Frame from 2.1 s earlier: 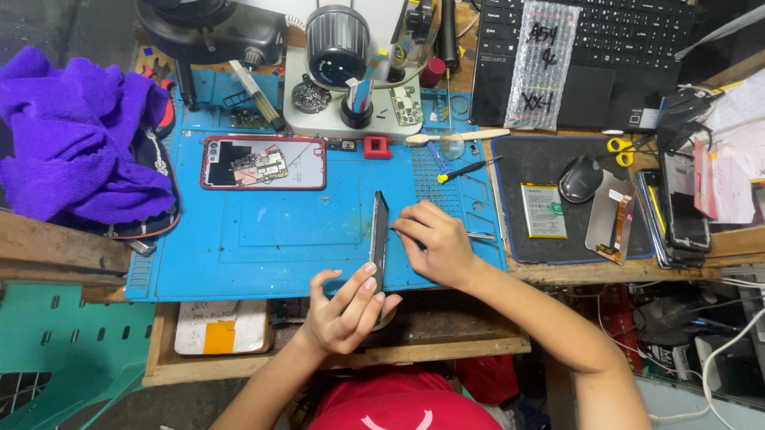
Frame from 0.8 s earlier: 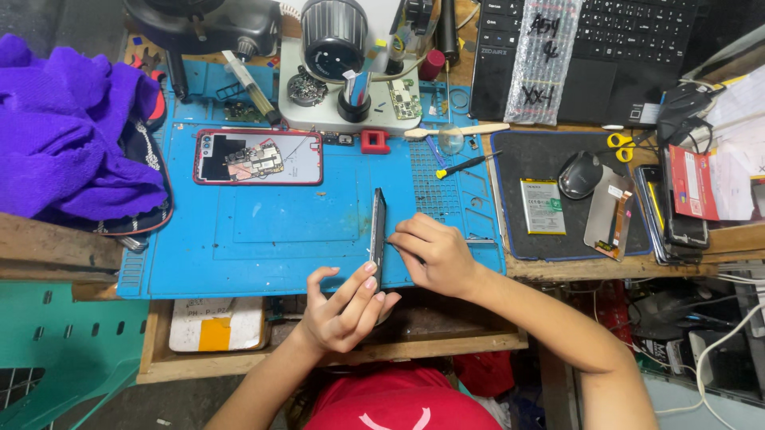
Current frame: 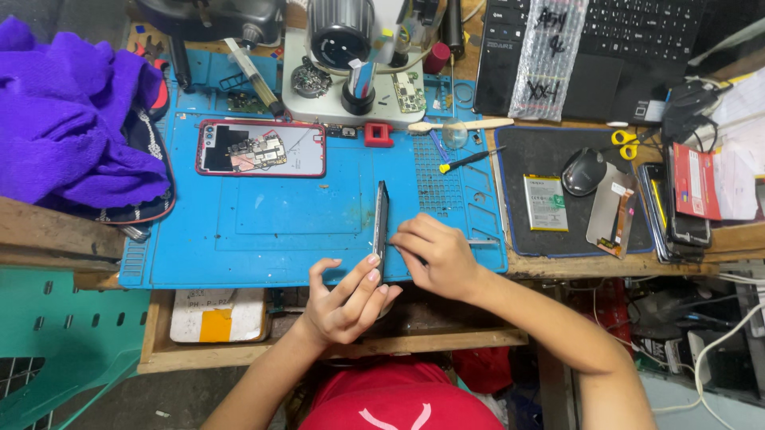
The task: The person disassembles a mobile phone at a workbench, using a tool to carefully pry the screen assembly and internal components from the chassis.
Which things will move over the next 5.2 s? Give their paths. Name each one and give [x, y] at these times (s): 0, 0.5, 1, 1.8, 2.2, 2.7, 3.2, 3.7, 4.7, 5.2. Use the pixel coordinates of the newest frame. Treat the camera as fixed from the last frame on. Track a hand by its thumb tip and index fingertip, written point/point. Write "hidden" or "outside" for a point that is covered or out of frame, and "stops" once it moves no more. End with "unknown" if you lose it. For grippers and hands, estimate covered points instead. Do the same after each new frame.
slim metal pry tool: [476, 242] [475, 244] [478, 244] [479, 236] [477, 233] [478, 250] [480, 252] [479, 270] [476, 272] [478, 277]
right hand: [401, 248]/[392, 239] [401, 253]/[393, 245] [400, 238]/[395, 231] [401, 232]/[396, 225] [402, 247]/[396, 240] [403, 257]/[393, 245] [403, 255]/[394, 245] [402, 284]/[393, 275] [401, 289]/[392, 281] [401, 299]/[392, 290]

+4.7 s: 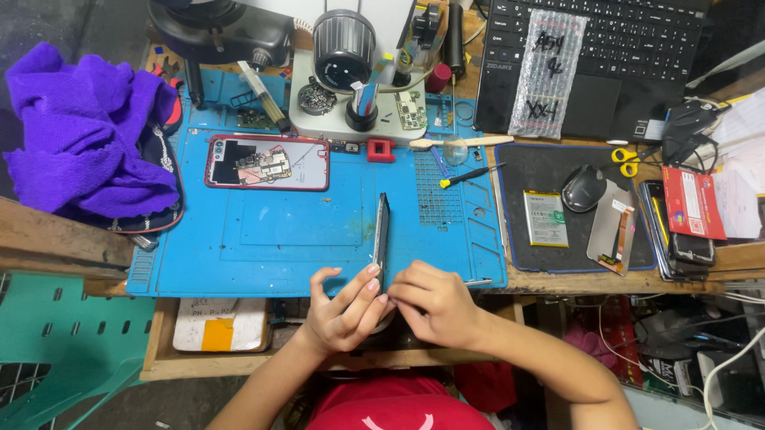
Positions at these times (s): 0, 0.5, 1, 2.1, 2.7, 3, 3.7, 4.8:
black phone chassis with grey inner plate: [381, 242] [382, 241] [380, 241] [386, 257] [369, 249] [333, 233] [344, 230] [349, 229]
slim metal pry tool: [472, 283] [474, 288] [471, 289] [428, 210] [425, 200] [465, 217] [448, 227] [447, 228]
left hand: [389, 297]/[381, 300] [387, 298]/[381, 301] [384, 297]/[382, 298] [402, 307]/[384, 319] [344, 286]/[382, 217] [348, 280]/[344, 204] [359, 272]/[355, 218] [365, 279]/[355, 211]
right hand: [399, 299]/[390, 291] [399, 309]/[390, 299] [398, 307]/[388, 296] [405, 228]/[407, 225] [399, 215]/[397, 210] [395, 253]/[384, 244] [384, 265]/[371, 251] [382, 264]/[368, 248]

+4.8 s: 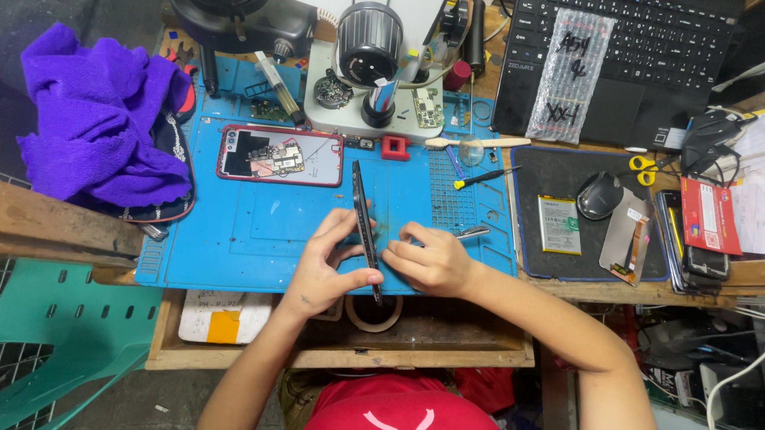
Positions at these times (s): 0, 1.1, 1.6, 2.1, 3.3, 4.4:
left hand: [380, 281]/[372, 210] [380, 280]/[374, 214] [379, 271]/[371, 208] [380, 271]/[373, 210] [377, 264]/[371, 209] [376, 264]/[368, 207]

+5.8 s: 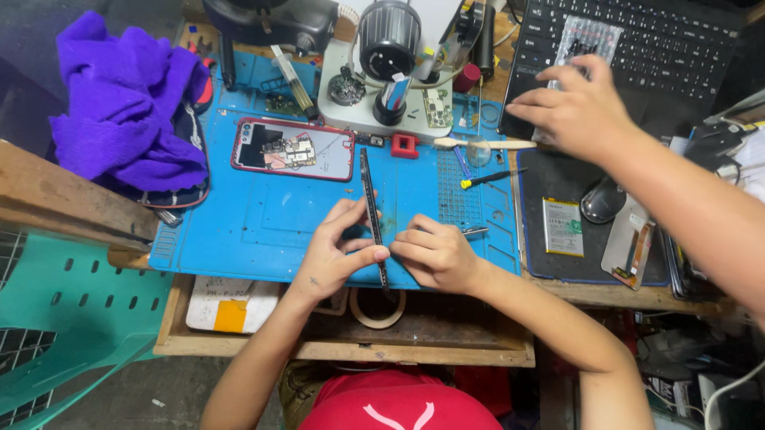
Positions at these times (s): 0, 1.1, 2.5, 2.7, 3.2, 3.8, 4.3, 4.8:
black phone chassis with grey inner plate: [373, 219] [372, 221] [366, 245] stops
left hand: [386, 255]/[379, 199] [385, 264]/[378, 199] [379, 293]/[377, 219] stops
right hand: [402, 256]/[392, 246] [401, 258]/[389, 248] [393, 252]/[387, 245] [393, 243]/[388, 235] [394, 246]/[389, 238] [394, 253]/[389, 245] stops

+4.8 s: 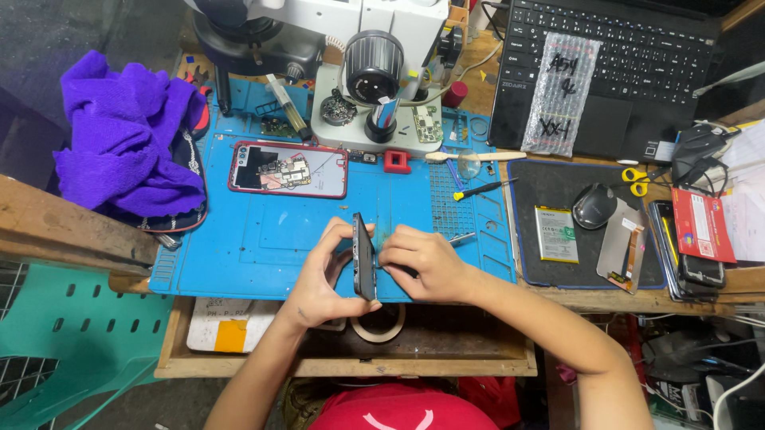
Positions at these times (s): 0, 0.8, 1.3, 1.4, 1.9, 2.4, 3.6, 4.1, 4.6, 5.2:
black phone chassis with grey inner plate: [363, 257] [359, 254] [359, 254] [359, 255] [360, 259] [358, 261] [331, 256] [329, 255] [332, 260] [338, 268]
left hand: [374, 307]/[372, 236] [374, 304]/[369, 231] [372, 304]/[369, 230] [373, 305]/[370, 231] [373, 308]/[372, 234] [370, 308]/[373, 233] [349, 307]/[345, 224] [347, 302]/[336, 221] [346, 311]/[343, 226] [351, 320]/[362, 239]
right hand: [390, 271]/[385, 264] [388, 258]/[384, 252] [388, 261]/[384, 256] [388, 267]/[384, 260] [389, 263]/[383, 257] [392, 266]/[390, 257] [386, 277]/[396, 267] [390, 267]/[397, 263] [386, 282]/[392, 274] [386, 289]/[392, 281]

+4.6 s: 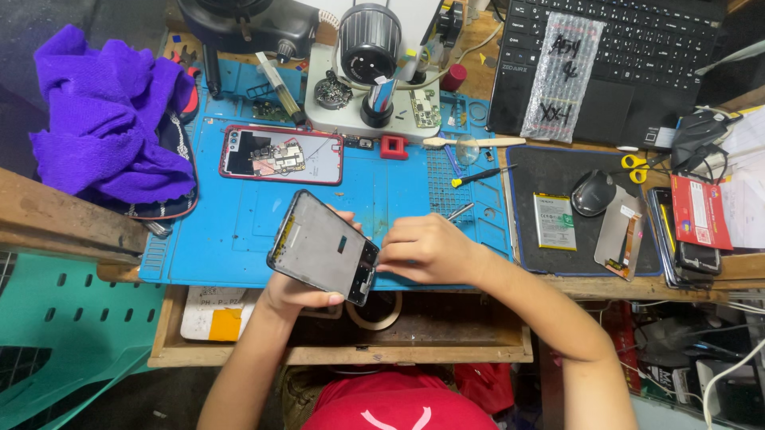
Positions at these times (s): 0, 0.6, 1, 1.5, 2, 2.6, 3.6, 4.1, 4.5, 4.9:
black phone chassis with grey inner plate: [325, 247] [331, 256] [332, 255] [338, 255] [343, 247] [344, 248] [345, 250] [322, 249] [317, 274] [321, 283]
slim metal pry tool: [455, 214] [452, 213] [454, 217] [468, 223] [463, 226] [460, 235] [461, 235] [467, 238] [443, 254] [454, 256]
left hand: [340, 299]/[337, 212] [345, 309]/[356, 226] [348, 307]/[346, 216] [354, 300]/[357, 226] [362, 291]/[354, 217] [366, 289]/[350, 218] [367, 289]/[351, 220] [354, 296]/[340, 214] [355, 315]/[341, 225] [361, 328]/[342, 235]
right hand: [381, 270]/[387, 262] [381, 278]/[387, 269] [386, 278]/[393, 270] [389, 263]/[394, 255] [387, 261]/[386, 253] [383, 258]/[383, 251] [386, 263]/[386, 257] [388, 271]/[384, 250] [405, 270]/[402, 254] [418, 276]/[412, 255]

